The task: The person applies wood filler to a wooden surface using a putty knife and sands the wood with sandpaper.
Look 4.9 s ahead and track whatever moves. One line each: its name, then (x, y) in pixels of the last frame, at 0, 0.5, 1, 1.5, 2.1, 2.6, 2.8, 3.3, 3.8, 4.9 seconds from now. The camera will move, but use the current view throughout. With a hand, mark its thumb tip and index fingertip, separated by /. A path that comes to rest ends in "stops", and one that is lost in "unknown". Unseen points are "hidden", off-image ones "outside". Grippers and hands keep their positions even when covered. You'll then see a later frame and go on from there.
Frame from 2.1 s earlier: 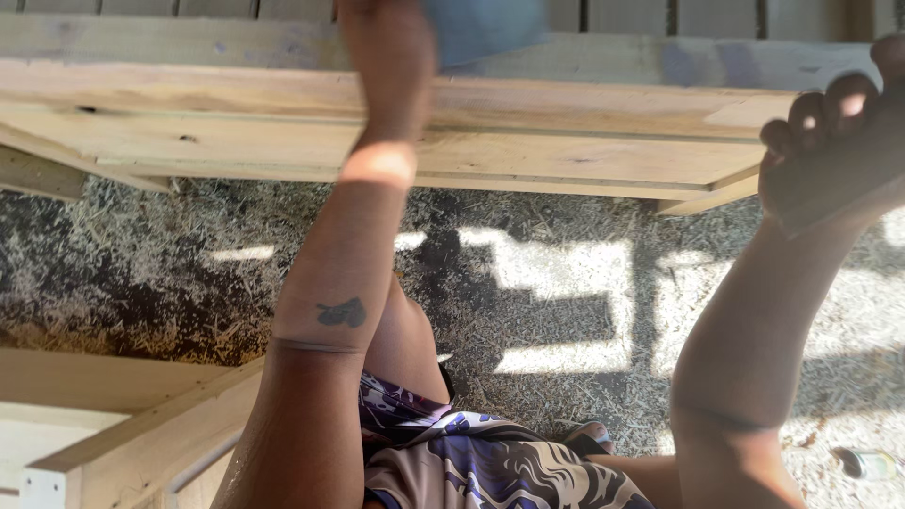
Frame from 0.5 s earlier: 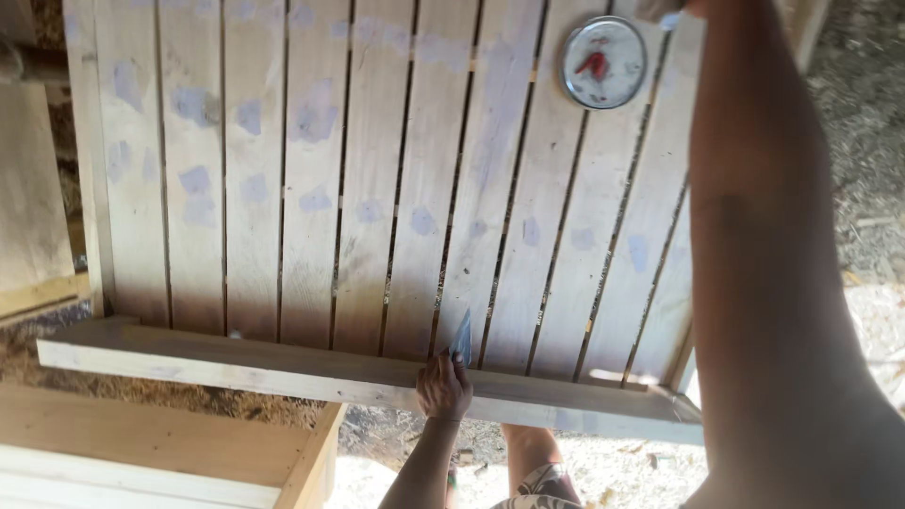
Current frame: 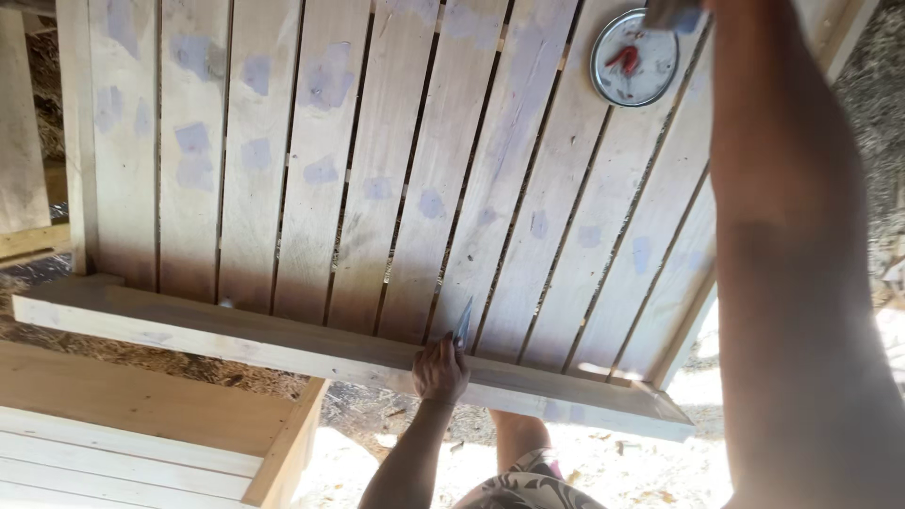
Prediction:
square metal scraper blade: (462, 325) (461, 323) (459, 320) (431, 324) (462, 302) (516, 217) (546, 215) (569, 309) (564, 350) (379, 336)
metal scraper blade with dark grip: (631, 134) (577, 234) (634, 280) (632, 290) (638, 283) (770, 414) outside outside outside (635, 306)
open blue can of wood filler: hidden (556, 137) (564, 176) stops
flat wooden stir stick: hidden (633, 90) (597, 229) (619, 210) (638, 214) (742, 283) (814, 351) (735, 495) outside (627, 214)
left hand: (456, 344)/(451, 338) (455, 338)/(451, 335) (452, 336)/(449, 333) (412, 335)/(414, 324) (433, 309)/(435, 285) (485, 217)/(492, 189) (513, 208)/(520, 179) (531, 294)/(569, 262) (519, 340)/(549, 307) (354, 342)/(371, 314)

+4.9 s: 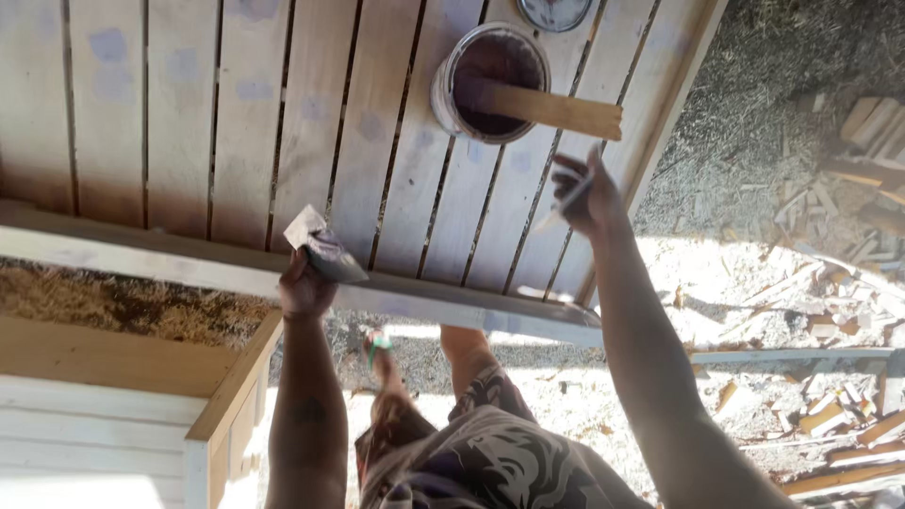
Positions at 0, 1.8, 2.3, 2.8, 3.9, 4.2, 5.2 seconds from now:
square metal scraper blade: (325, 246) (315, 274) (388, 263) outside hidden hidden hidden
metal scraper blade with dark grip: (563, 204) hidden (762, 206) outside hidden hidden hidden
left hand: (300, 249)/(317, 226) (294, 268)/(308, 262) (368, 278)/(350, 223) outside unknown
right hand: (597, 150)/(558, 163) (583, 57)/(584, 45) (775, 204)/(785, 207) outside unknown

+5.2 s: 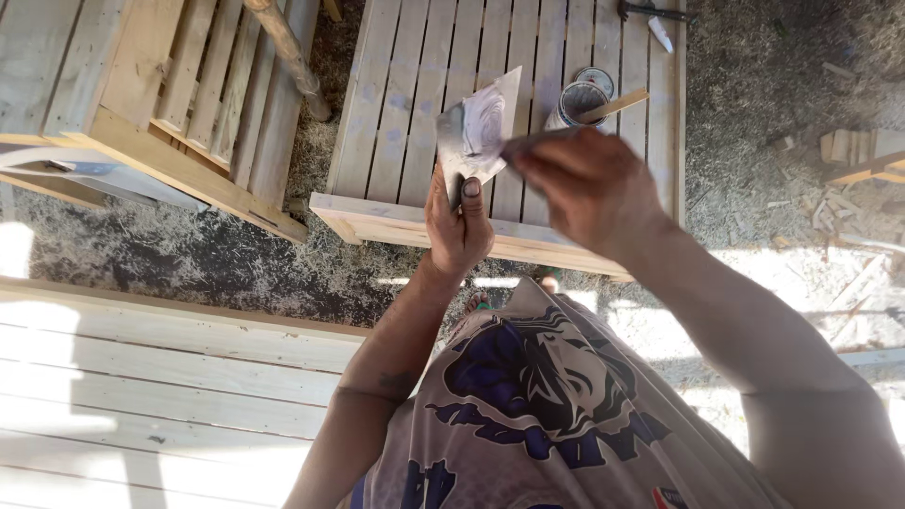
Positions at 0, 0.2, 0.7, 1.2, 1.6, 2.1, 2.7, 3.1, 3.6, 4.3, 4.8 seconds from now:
square metal scraper blade: (478, 134) (480, 137) (476, 127) (487, 136) (490, 139) (502, 146) (514, 139) (508, 147) (511, 133) (504, 135) (515, 141)
metal scraper blade with dark grip: (530, 144) (519, 142) (528, 102) (545, 122) (545, 131) (560, 129) (570, 132) (547, 155) (568, 113) (540, 173) (564, 127)
left hand: (473, 186)/(451, 163) (476, 187)/(461, 159) (474, 187)/(457, 159) (482, 181)/(471, 148) (487, 193)/(480, 160) (490, 196)/(470, 158) (502, 185)/(492, 149) (499, 187)/(497, 161) (494, 187)/(485, 158) (491, 178)/(484, 145) (498, 190)/(479, 159)
right hand: (531, 157)/(515, 160) (514, 145)/(507, 151) (535, 126)/(513, 124) (536, 138)/(517, 136) (537, 145)/(521, 142) (549, 143)/(540, 145) (567, 150)/(552, 148) (551, 157)/(540, 155) (572, 138)/(555, 130) (552, 171)/(531, 173) (565, 147)/(550, 145)

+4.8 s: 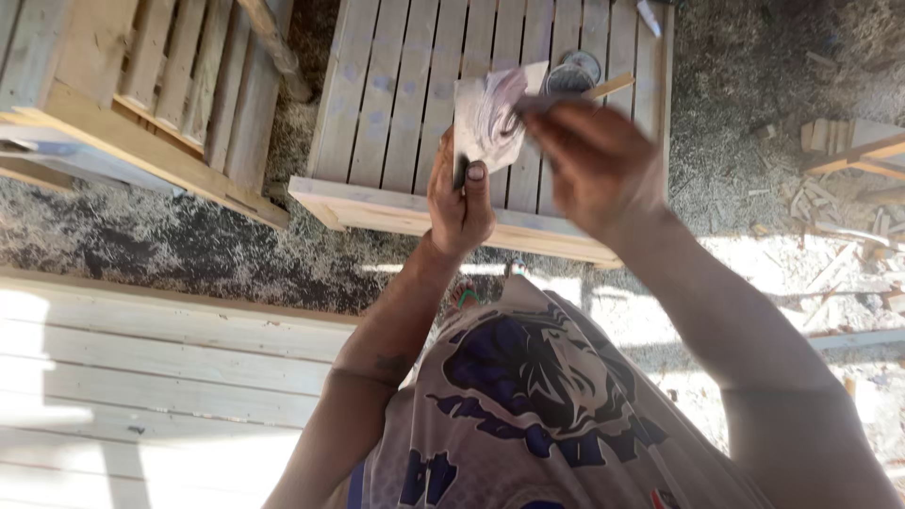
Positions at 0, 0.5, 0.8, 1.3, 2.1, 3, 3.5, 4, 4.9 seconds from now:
square metal scraper blade: (493, 119) (507, 114) (491, 117) (468, 123) (502, 151) (538, 145) (494, 73) (563, 123) (538, 176)
metal scraper blade with dark grip: (543, 105) (563, 105) (573, 121) (562, 112) (593, 143) (587, 138) (518, 168) (610, 124) (549, 270)
left hand: (476, 171)/(456, 138) (484, 160)/(473, 116) (453, 148)/(459, 137) (416, 140)/(427, 125) (451, 134)/(471, 121) (493, 125)/(510, 120) (445, 114)/(455, 58) (515, 196)/(542, 149) (530, 119)/(548, 127)
right hand: (544, 126)/(529, 123) (551, 123)/(538, 119) (579, 127)/(569, 134) (566, 132)/(551, 129) (607, 76)/(570, 28) (593, 75)/(550, 56) (531, 197)/(530, 186) (583, 139)/(608, 158) (536, 264)/(557, 269)

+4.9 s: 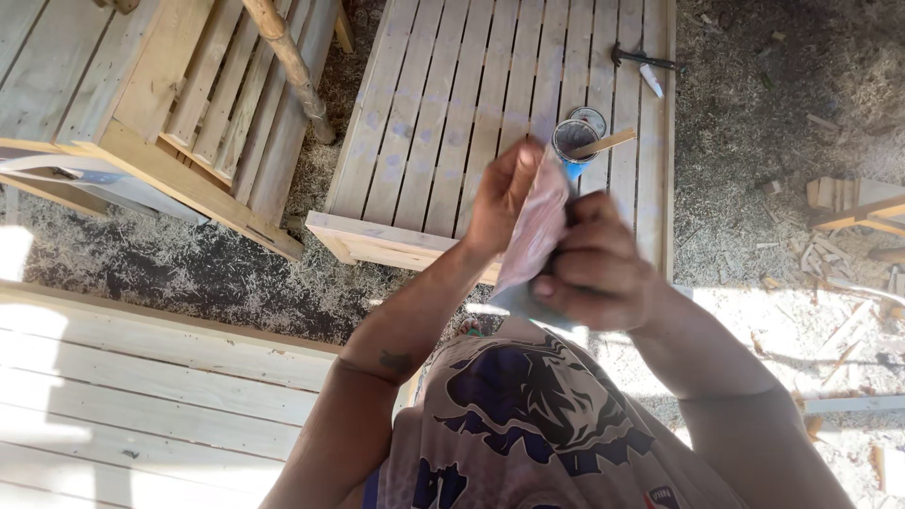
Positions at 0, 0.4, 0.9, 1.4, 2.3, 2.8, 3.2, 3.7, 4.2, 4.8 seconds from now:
square metal scraper blade: (532, 215) (493, 210) (532, 208) (541, 225) (532, 218) (531, 222) (547, 237) (524, 247) (578, 222) (528, 164)
metal scraper blade with dark grip: (534, 297) (633, 214) (559, 168) (640, 164) (649, 184) (652, 205) (605, 235) (623, 234) (618, 183) (653, 248)
left hand: (523, 164)/(542, 171) (463, 193)/(476, 179) (505, 191)/(513, 178) (515, 203)/(521, 190) (511, 202)/(515, 191) (510, 204)/(516, 192) (526, 206)/(540, 190) (511, 225)/(530, 211) (554, 204)/(557, 189) (498, 152)/(508, 147)
right hand: (523, 291)/(541, 296) (629, 212)/(646, 186) (552, 105)/(542, 74) (700, 93)/(589, 68) (682, 86)/(593, 100) (689, 103)/(570, 118) (580, 183)/(558, 140) (585, 213)/(601, 146) (634, 121)/(577, 105) (660, 249)/(660, 236)

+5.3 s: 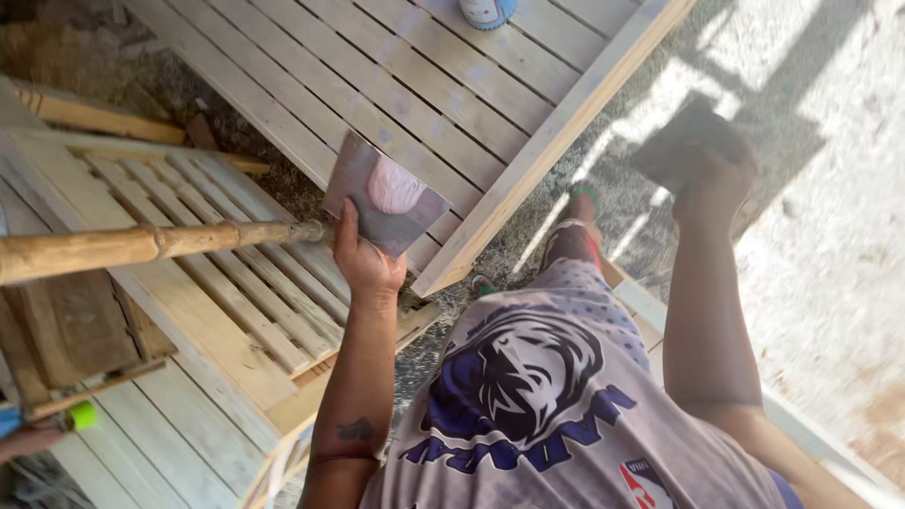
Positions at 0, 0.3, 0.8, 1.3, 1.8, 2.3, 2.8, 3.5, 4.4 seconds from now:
square metal scraper blade: (383, 195) (418, 220) (448, 201) (458, 234) (534, 231) (491, 172) (491, 175) (489, 170) (567, 157)
metal scraper blade with dark grip: (679, 148) (638, 204) (646, 207) (623, 211) (591, 258) (638, 136) hidden hidden (587, 200)
left hand: (339, 199)/(354, 167) (387, 216)/(405, 191) (427, 196)/(439, 183) (443, 226)/(451, 211) (514, 235)/(522, 220) (478, 166)/(488, 158) (483, 168)/(497, 163) (478, 164)/(493, 159) (550, 156)/(552, 146)
right hand: (683, 135)/(707, 116) (651, 202)/(670, 188) (644, 208)/(645, 194) (626, 213)/(625, 206) (597, 263)/(594, 264) (643, 136)/(644, 126) unknown

